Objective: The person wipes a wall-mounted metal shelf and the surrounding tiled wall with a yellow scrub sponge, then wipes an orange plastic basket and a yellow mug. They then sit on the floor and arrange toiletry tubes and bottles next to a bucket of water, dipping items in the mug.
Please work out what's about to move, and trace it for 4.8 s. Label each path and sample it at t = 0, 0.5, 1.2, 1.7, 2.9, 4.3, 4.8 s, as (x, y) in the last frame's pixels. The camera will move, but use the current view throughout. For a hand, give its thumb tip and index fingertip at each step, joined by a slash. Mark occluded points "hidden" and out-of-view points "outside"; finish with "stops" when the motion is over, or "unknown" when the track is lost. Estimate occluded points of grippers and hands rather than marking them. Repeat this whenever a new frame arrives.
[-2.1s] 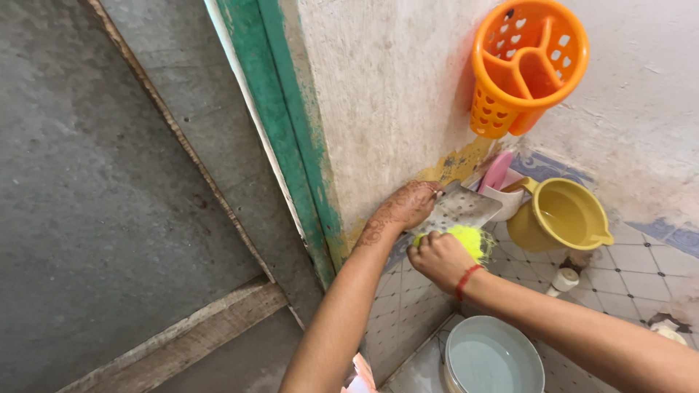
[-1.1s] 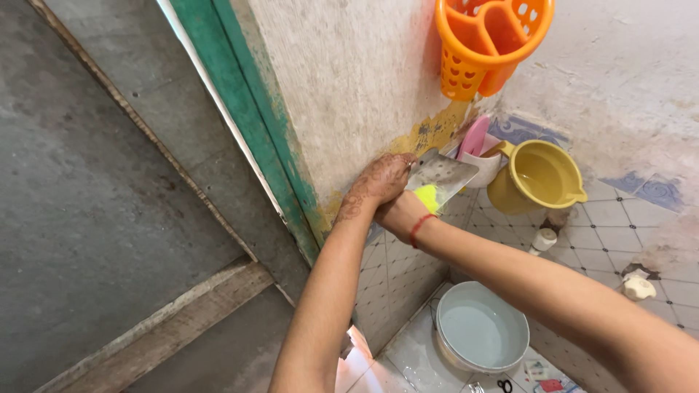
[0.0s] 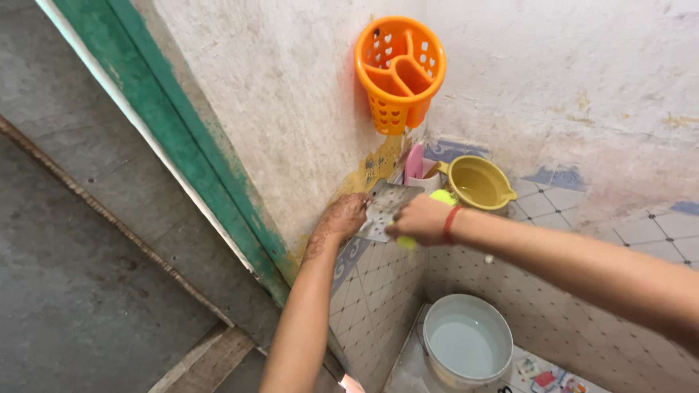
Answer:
neon yellow scrub sponge: (437, 203) (464, 190) (426, 245) (448, 208) (381, 241) (342, 280) (382, 232)
left hand: (365, 204)/(372, 200) (370, 217)/(364, 222) (357, 250)/(353, 253) (354, 249)/(350, 248) (320, 265)/(309, 277) (302, 283)/(307, 293) (305, 291)/(310, 302)
right hand: (405, 232)/(396, 231) (452, 186)/(438, 173) (433, 252)/(418, 241) (443, 210)/(431, 192) (367, 255)/(365, 245) (349, 282)/(341, 277) (358, 257)/(358, 248)

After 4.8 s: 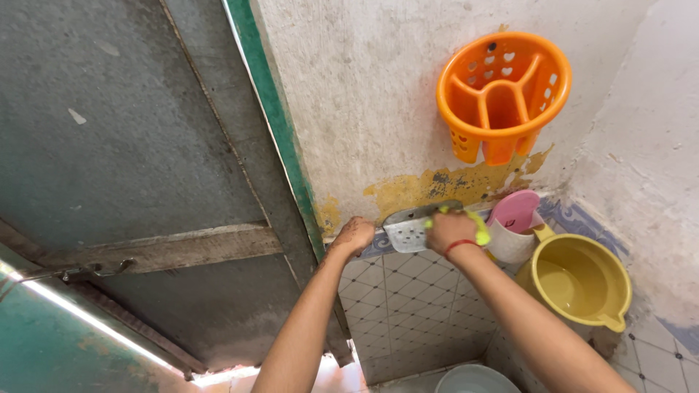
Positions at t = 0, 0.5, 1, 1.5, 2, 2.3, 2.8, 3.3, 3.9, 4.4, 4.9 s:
neon yellow scrub sponge: (472, 224) (410, 241) (469, 222) (461, 229) (461, 234) (463, 232) (457, 230) (460, 225) (492, 245) (575, 283) (546, 269)
small dark metal clip: hidden (384, 219) (398, 224) (412, 220) hidden hidden hidden (451, 217) stops
left hand: (370, 228)/(369, 239) (383, 230)/(383, 216) (400, 226)/(406, 222) (409, 223)/(411, 216) (446, 220)/(449, 219) (448, 218)/(449, 219) (441, 229)/(446, 225) (436, 233)/(446, 211) (438, 241)/(421, 219) (446, 241)/(429, 224) (443, 240)/(430, 224)
right hand: (432, 230)/(438, 223) (413, 246)/(409, 238) (477, 226)/(474, 218) (466, 231)/(468, 225) (463, 237)/(461, 229) (463, 236)/(462, 229) (459, 233)/(457, 227) (462, 229)/(459, 221) (485, 236)/(484, 225) (565, 263)/(562, 259) (543, 281)/(545, 261)

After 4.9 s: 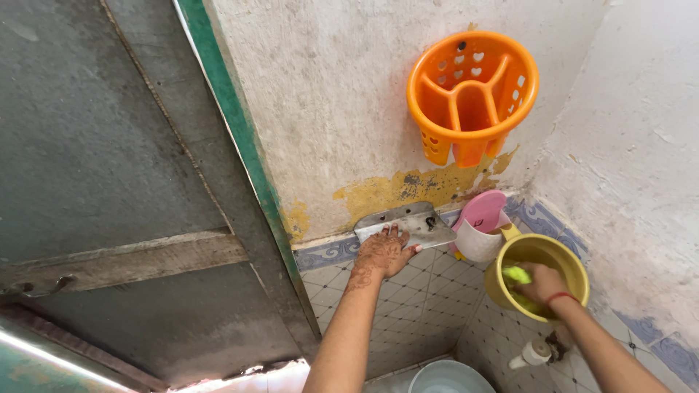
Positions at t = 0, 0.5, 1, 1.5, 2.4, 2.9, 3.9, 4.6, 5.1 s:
neon yellow scrub sponge: (517, 275) (451, 224) (391, 243) (409, 247) (435, 243) (443, 243) (435, 240) (439, 214) (410, 230)
small dark metal clip: (430, 222) (430, 222) (430, 222) (430, 222) (430, 222) hidden hidden (372, 221) (360, 224)
left hand: (419, 248)/(407, 231) (420, 255)/(410, 250) (360, 239)/(365, 232) (361, 237)/(368, 233) (392, 230)/(388, 225) (424, 223)/(424, 217) (390, 232)/(386, 222) (375, 230)/(374, 223) (367, 228)/(366, 219)
right hand: (514, 287)/(516, 267) (450, 220)/(451, 203) (389, 244)/(386, 233) (409, 248)/(404, 242) (437, 247)/(433, 235) (442, 243)/(438, 232) (438, 243)/(431, 232) (432, 209)/(437, 194) (380, 240)/(393, 235)

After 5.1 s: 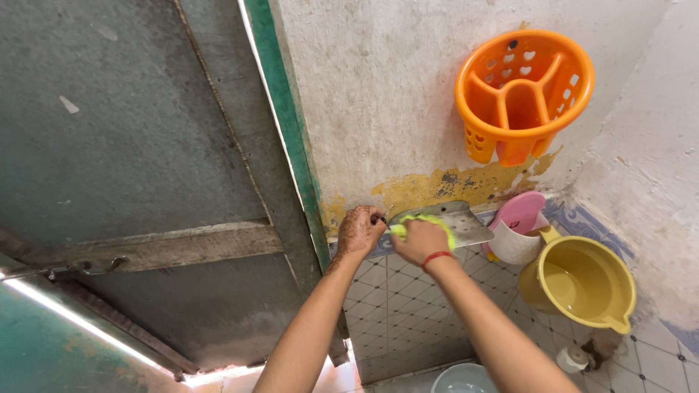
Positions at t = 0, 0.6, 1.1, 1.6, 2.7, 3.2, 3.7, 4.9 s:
neon yellow scrub sponge: (426, 226) (456, 214) (406, 228) (477, 214) (600, 220) (581, 262) (517, 277) (686, 137)
small dark metal clip: (377, 219) (373, 218) (373, 213) (382, 207) hidden hidden (470, 232) (470, 232)
left hand: (383, 224)/(382, 215) (378, 221)/(379, 212) (377, 218)/(377, 208) (385, 213)/(387, 205) (454, 217)/(452, 209) (453, 204)/(448, 196) (432, 208)/(424, 210) (546, 159)/(564, 106)
right hand: (396, 236)/(409, 231) (454, 221)/(465, 215) (397, 240)/(407, 231) (435, 224)/(453, 222) (573, 218)/(585, 211) (561, 232)/(573, 244) (516, 294)/(510, 264) (665, 152)/(679, 110)

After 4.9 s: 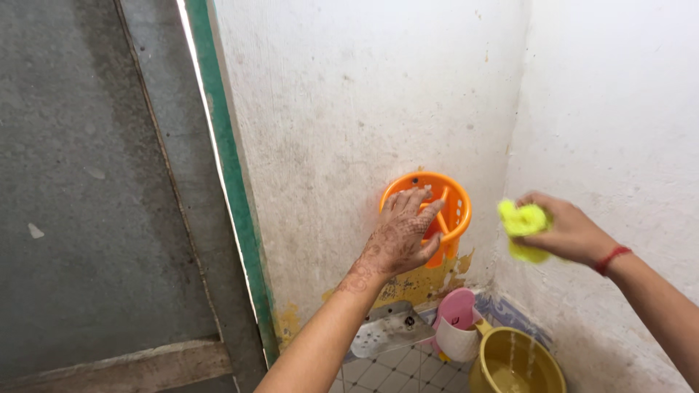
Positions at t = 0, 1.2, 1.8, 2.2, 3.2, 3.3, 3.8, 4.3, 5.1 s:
neon yellow scrub sponge: (524, 227) (439, 176) (471, 246) (447, 162) (474, 162) (462, 177) (445, 211) (509, 269) (469, 371)
left hand: (437, 239)/(439, 205) (446, 255)/(436, 242) (443, 258)/(448, 235) (397, 218)/(366, 189) (391, 184)/(384, 182) (396, 185)/(384, 183) (392, 193)/(377, 190) (410, 191)/(387, 166) (444, 210)/(424, 205)
right hand: (515, 237)/(516, 211) (444, 185)/(438, 165) (462, 242)/(481, 230) (442, 166)/(450, 142) (484, 169)/(461, 158) (473, 182)/(450, 164) (451, 218)/(462, 203) (495, 265)/(491, 253) (462, 385)/(459, 367)

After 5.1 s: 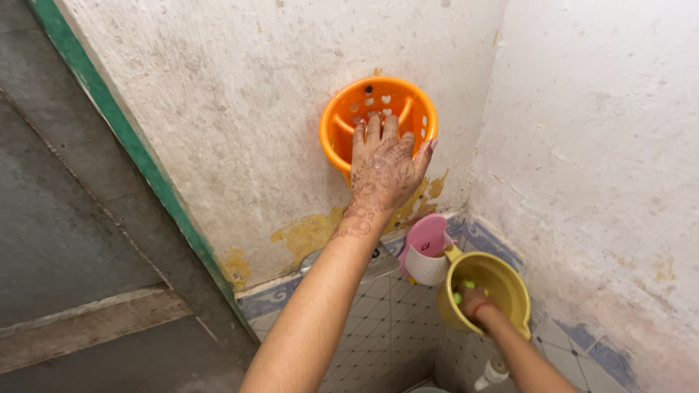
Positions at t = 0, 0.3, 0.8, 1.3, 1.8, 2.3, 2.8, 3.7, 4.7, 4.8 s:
neon yellow scrub sponge: (463, 291) (461, 300) (461, 230) (440, 229) (410, 236) (417, 233) (423, 226) (483, 283) (416, 237) (419, 238)
right hand: (456, 306)/(454, 288) (458, 309)/(456, 290) (459, 238)/(461, 217) (433, 240)/(443, 214) (407, 243)/(409, 221) (422, 225)/(421, 212) (428, 227)/(421, 212) (482, 287)/(477, 264) (414, 248)/(413, 216) (417, 251)/(417, 217)

